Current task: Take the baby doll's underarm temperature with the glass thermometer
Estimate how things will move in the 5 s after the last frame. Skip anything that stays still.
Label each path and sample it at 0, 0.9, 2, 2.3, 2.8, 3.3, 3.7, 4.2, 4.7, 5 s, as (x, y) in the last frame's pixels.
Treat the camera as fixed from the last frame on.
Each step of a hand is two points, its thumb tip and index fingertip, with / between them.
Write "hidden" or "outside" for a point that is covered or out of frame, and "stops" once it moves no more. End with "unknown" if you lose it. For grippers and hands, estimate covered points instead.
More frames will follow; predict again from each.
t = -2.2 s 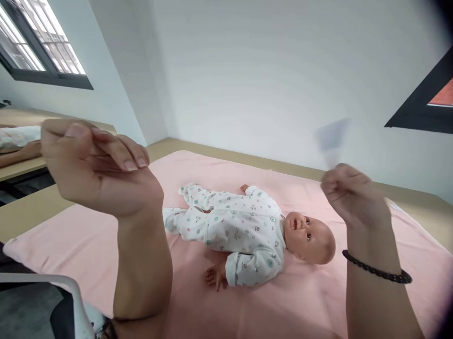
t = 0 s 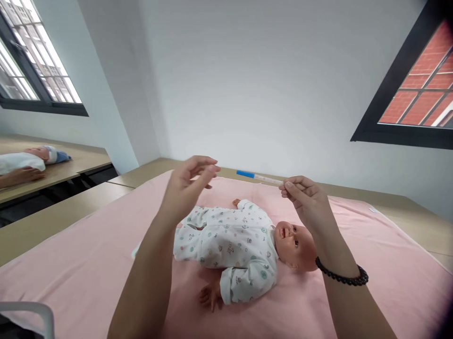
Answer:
glass thermometer with blue end: (262, 178) (256, 164) (243, 185) outside (325, 178) (288, 222) hidden hidden hidden hidden
white patterned baby onesie: (226, 240) (226, 240) (226, 240) (226, 240) (232, 248) (233, 253) (235, 255) (233, 252) (229, 248) (229, 250)
left hand: (217, 169)/(216, 167) (235, 174)/(226, 165) (223, 173)/(221, 171) (244, 186)/(241, 182) (264, 233)/(266, 228) (261, 232)/(262, 234) (262, 229)/(264, 228) (259, 225)/(261, 231) (244, 229)/(247, 231) (239, 229)/(240, 228)
right hand: (286, 184)/(287, 184) (282, 184)/(288, 174) (266, 193)/(266, 189) (400, 183)/(403, 187) (338, 189)/(332, 195) (299, 222)/(305, 221) (279, 220)/(271, 215) (275, 223)/(281, 224) (264, 225)/(252, 224) (253, 226)/(248, 229)

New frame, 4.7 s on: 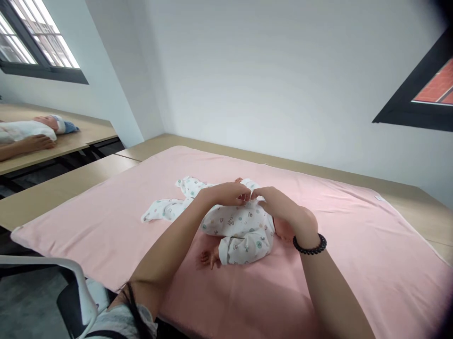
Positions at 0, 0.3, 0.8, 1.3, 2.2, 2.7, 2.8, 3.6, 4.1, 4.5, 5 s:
left hand: (243, 203)/(246, 206) (238, 203)/(239, 203) (238, 203)/(237, 202) (240, 195)/(239, 199) (240, 194)/(241, 204) (240, 192)/(240, 204) (240, 192)/(240, 204) (226, 197)/(231, 202) (225, 197)/(227, 198) (226, 192)/(226, 196) (229, 189)/(228, 191)
right hand: (263, 202)/(252, 200) (252, 201)/(247, 204) stops

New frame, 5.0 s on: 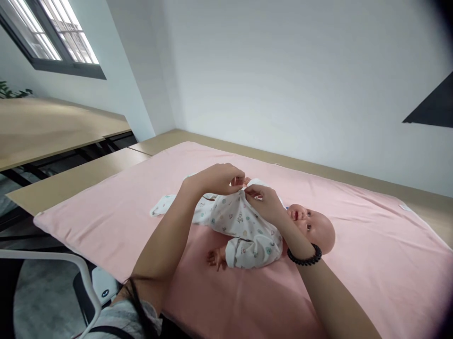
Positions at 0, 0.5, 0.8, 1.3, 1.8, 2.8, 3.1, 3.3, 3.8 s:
white patterned baby onesie: (234, 216) (234, 218) (235, 219) (235, 221) (233, 234) (230, 222) stops
left hand: (239, 188)/(238, 190) (236, 197)/(236, 198) (231, 201)/(232, 201) (223, 203)/(229, 207) unknown
right hand: (246, 195)/(242, 196) (248, 190)/(248, 195) (259, 190)/(253, 183) (272, 220)/(275, 220) (276, 224)/(270, 223) (318, 206)/(313, 196) (308, 214)/(309, 215) (311, 214)/(313, 215) (310, 184)/(313, 188)

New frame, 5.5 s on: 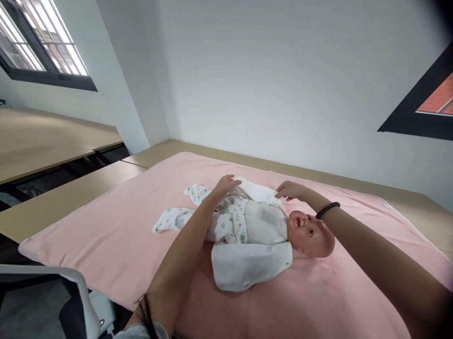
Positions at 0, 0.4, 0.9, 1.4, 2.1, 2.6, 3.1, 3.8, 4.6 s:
white patterned baby onesie: (234, 228) (236, 224) (236, 210) (235, 220) (238, 218) (241, 221) (243, 225) stops
left hand: (241, 182)/(237, 176) (232, 191)/(239, 184) (241, 269)/(239, 256) (242, 279)/(250, 266) (237, 253)/(237, 253) (236, 188)/(233, 193) (255, 187)/(251, 193) (246, 189)/(241, 196) (250, 190)/(242, 197)
right hand: (277, 194)/(277, 194) (283, 211)/(281, 214) (289, 288)/(279, 262) (290, 272)/(280, 266) (296, 257)/(287, 259) (294, 223)/(289, 218) (296, 242)/(282, 220) (301, 182)/(278, 187) (296, 204)/(278, 199)

